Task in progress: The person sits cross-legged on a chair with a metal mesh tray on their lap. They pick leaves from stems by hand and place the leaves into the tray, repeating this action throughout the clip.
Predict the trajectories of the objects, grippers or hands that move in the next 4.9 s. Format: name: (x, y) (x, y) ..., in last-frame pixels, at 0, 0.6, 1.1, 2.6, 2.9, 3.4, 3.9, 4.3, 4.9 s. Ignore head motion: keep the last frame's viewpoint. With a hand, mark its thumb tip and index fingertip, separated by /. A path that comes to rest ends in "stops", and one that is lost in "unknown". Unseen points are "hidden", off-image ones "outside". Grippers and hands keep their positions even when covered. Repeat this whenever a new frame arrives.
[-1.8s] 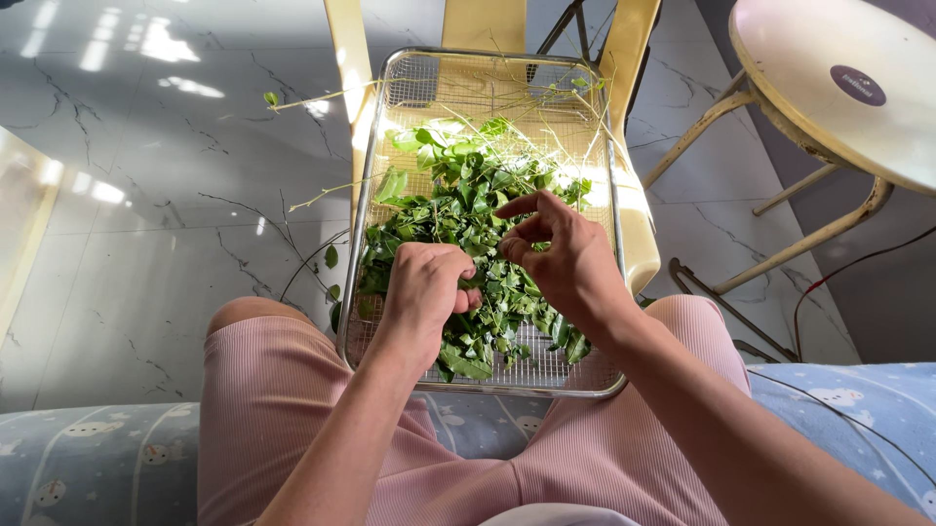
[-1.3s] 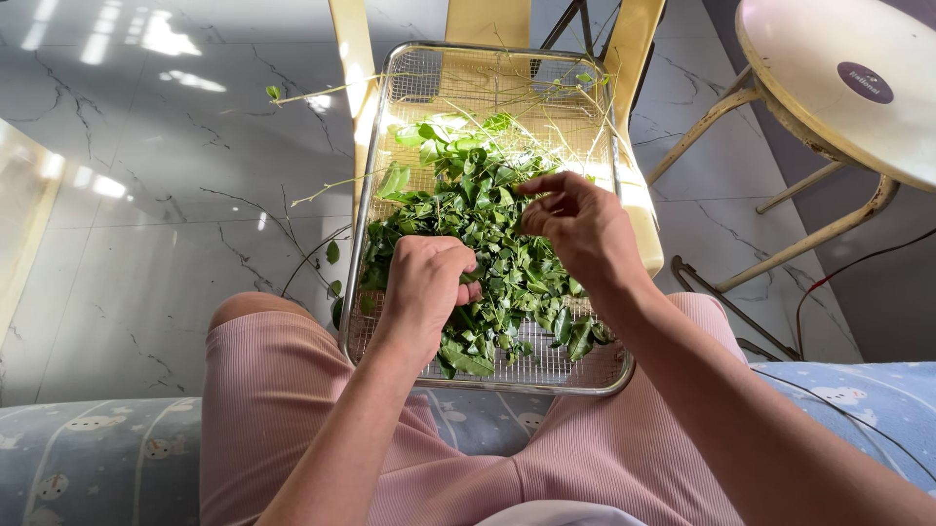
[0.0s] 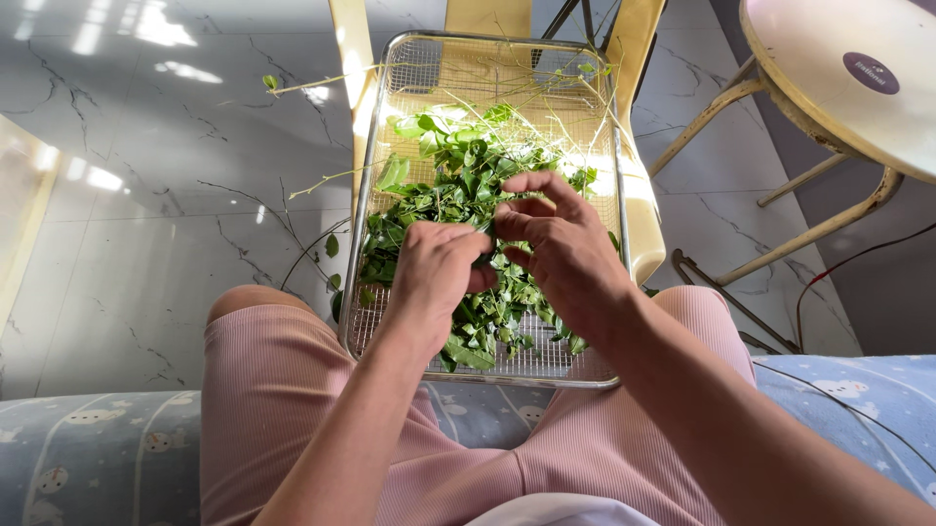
small green leaf: (488, 240) (483, 227) (479, 217) (477, 231) (484, 235) (476, 235) (499, 234) (484, 233) (460, 252)
left hand: (488, 235)/(475, 261) (484, 246)/(488, 265) (478, 242)/(483, 260) (474, 245)/(482, 266) (478, 245)/(486, 267) (467, 237)/(476, 257) (486, 247)/(499, 266) (472, 244)/(486, 253) (448, 242)/(454, 263)
right hand: (502, 214)/(507, 190) (495, 227)/(489, 208) (546, 202)/(525, 181) (542, 219)/(510, 189) (493, 218)/(479, 173) (521, 210)/(511, 194) (520, 209)/(509, 183) (496, 214)/(494, 186) (547, 194)/(530, 167)

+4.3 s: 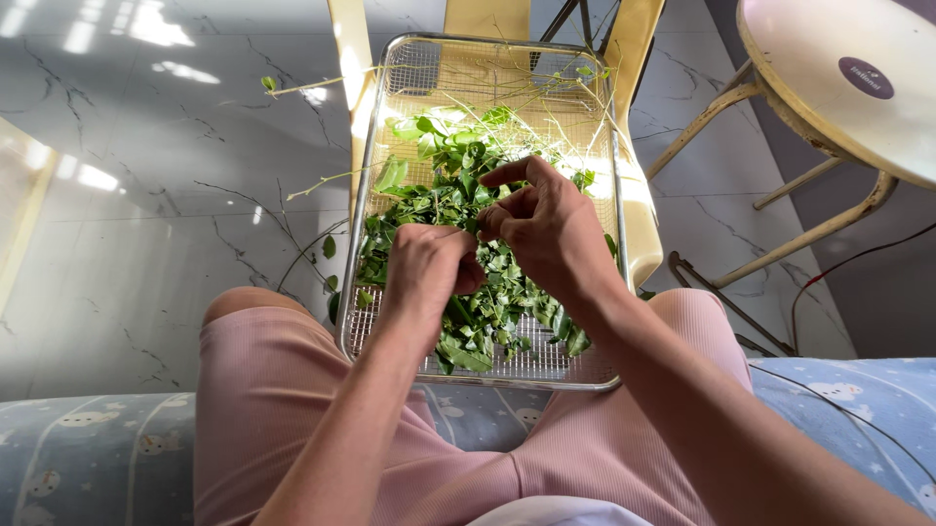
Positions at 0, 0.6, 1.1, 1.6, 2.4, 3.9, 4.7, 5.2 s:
small green leaf: (478, 234) (454, 252) (486, 253) (482, 256) (478, 242) hidden hidden hidden
left hand: (466, 245)/(480, 254) (442, 243)/(448, 263) (486, 257)/(491, 279) (475, 250)/(486, 270) (467, 252)/(482, 271) (476, 254)/(475, 284) (428, 292)/(430, 306) (420, 287)/(426, 302)
right hand: (490, 215)/(488, 186) (541, 195)/(523, 168) (487, 246)/(469, 218) (513, 231)/(503, 218) (490, 231)/(480, 205) (516, 237)/(520, 224) (424, 192)/(402, 194) (402, 181)/(382, 172)

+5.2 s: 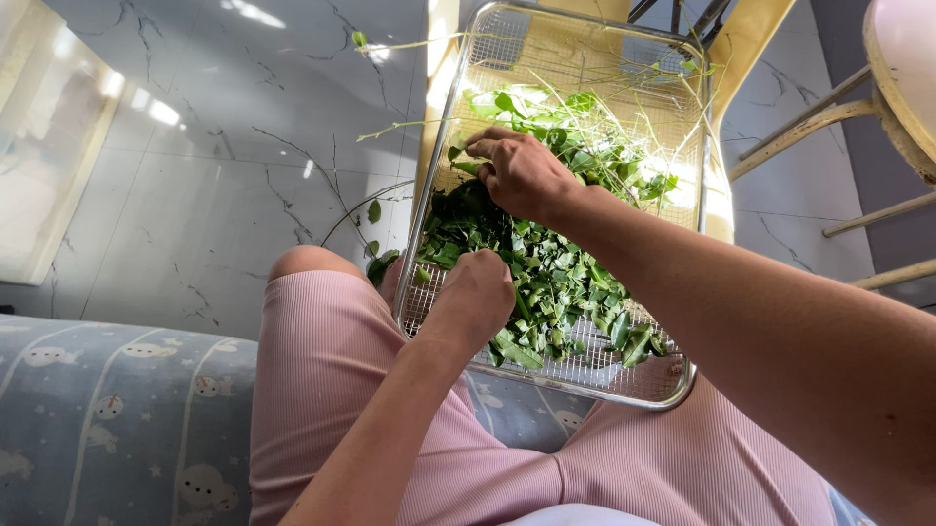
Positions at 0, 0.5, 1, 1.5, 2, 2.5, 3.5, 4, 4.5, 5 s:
green leaf: (465, 158) (549, 177) (591, 242) (595, 244) (592, 281) (586, 271) (600, 269) (607, 268) (573, 261) (592, 247)
left hand: (497, 279)/(499, 294) (499, 234)/(497, 249) (560, 227)/(546, 255) (564, 244)/(557, 269) (558, 290)/(560, 310) (576, 290)/(573, 309) (579, 275)/(581, 295) (586, 273)/(582, 303) (556, 263)/(549, 285) (569, 257)/(576, 274)
right hand: (488, 166)/(467, 154) (561, 164)/(539, 167) (600, 241)/(593, 243) (608, 232)/(595, 220) (595, 289)/(587, 264) (591, 278)/(577, 261) (606, 255)/(586, 245) (607, 265)/(596, 243) (638, 227)/(625, 219) (594, 242)/(588, 218)

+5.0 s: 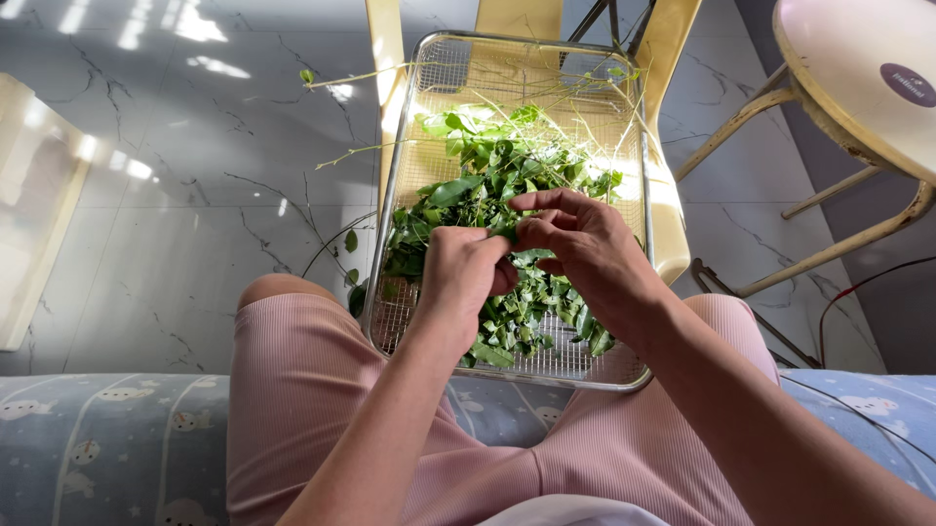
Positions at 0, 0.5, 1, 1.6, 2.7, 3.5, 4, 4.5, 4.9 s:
green leaf: (507, 231) (507, 251) (498, 236) (509, 257) (527, 235) (531, 255) (514, 250) (523, 260) (534, 255)
left hand: (504, 248)/(511, 262) (497, 265)/(512, 273) (492, 247)/(502, 265) (503, 264)/(503, 281) (518, 237)/(515, 263) (511, 246)/(507, 277) (512, 263)/(515, 279) (517, 253)/(526, 271) (527, 262)/(536, 288)
right hand: (520, 229)/(515, 208) (524, 241)/(521, 209) (528, 232)/(519, 220) (539, 240)/(523, 212) (540, 225)/(540, 190) (555, 222)/(551, 187) (521, 251)/(508, 226) (545, 244)/(538, 230) (542, 244)/(533, 223)

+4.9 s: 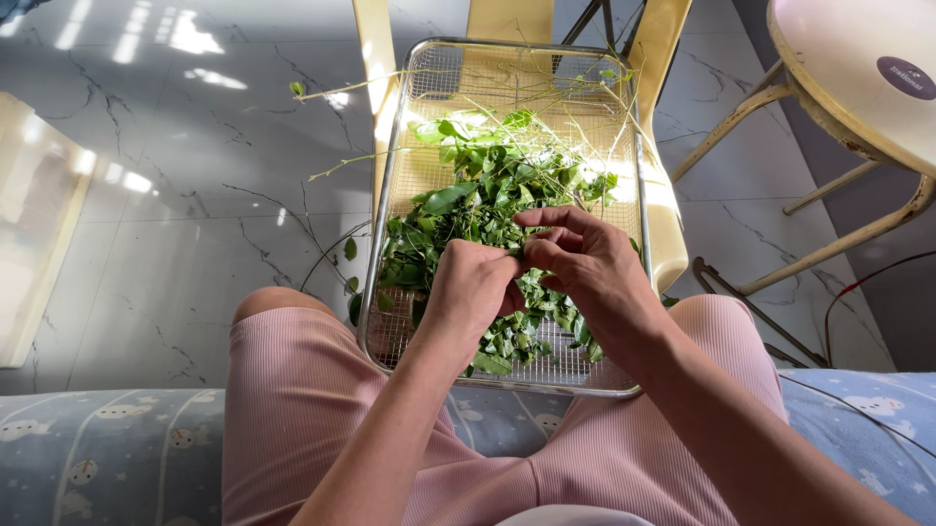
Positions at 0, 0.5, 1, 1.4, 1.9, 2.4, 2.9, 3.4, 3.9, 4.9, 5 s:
green leaf: (521, 257) (520, 261) (512, 262) (510, 275) hidden hidden hidden hidden hidden hidden hidden
large dark green leaf: (446, 199) (446, 199) (446, 199) (446, 199) (446, 199) (413, 186) (476, 162) (500, 248) (515, 263) (486, 270) (488, 266)
left hand: (514, 265)/(524, 290) (497, 268)/(502, 301) (510, 284)/(517, 305) (501, 287)/(495, 300) (465, 287)/(465, 300) (459, 280)/(451, 302) (457, 218)/(450, 256) (493, 250)/(489, 271) (511, 255)/(513, 278) (487, 258)/(491, 279) (489, 259)/(491, 279)
right hand: (528, 247)/(518, 226) (550, 251)/(552, 216) (520, 270)/(507, 254) (521, 278)/(512, 272) (570, 245)/(566, 236) (442, 173)/(434, 160) (503, 167)/(505, 173) (514, 217)/(508, 200) (525, 233)/(508, 187) (527, 246)/(522, 225) (526, 243)/(517, 226)

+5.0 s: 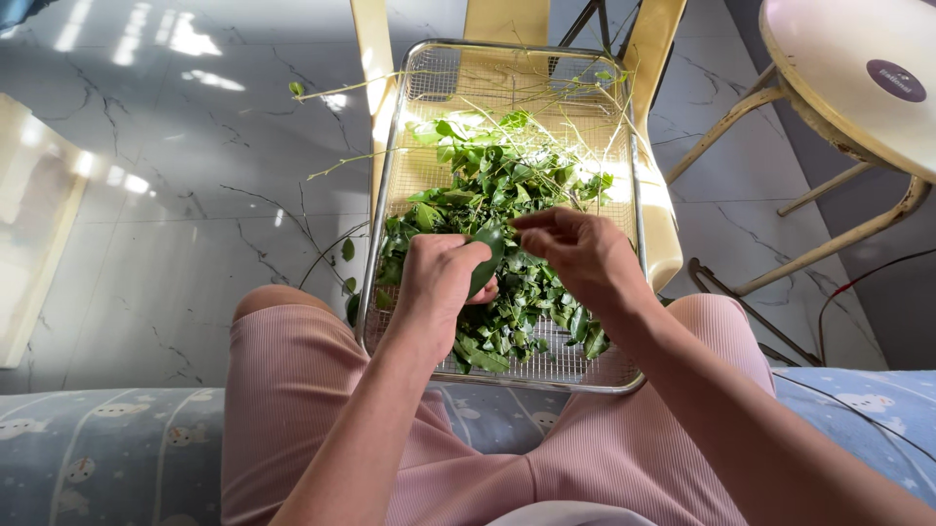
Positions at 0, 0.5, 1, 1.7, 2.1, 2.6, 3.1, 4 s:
left hand: (486, 254)/(488, 274) (486, 264)/(489, 278) (486, 258)/(490, 276) (490, 268)/(499, 290) (467, 262)/(474, 272) (481, 264)/(488, 276) (494, 253)/(494, 273) (474, 249)/(483, 263)
right hand: (522, 238)/(514, 222) (548, 209)/(554, 182) (506, 236)/(498, 214) (516, 243)/(513, 215) (528, 237)/(523, 217) (554, 196)/(545, 182) (537, 203)/(529, 176) (563, 215)/(550, 199)

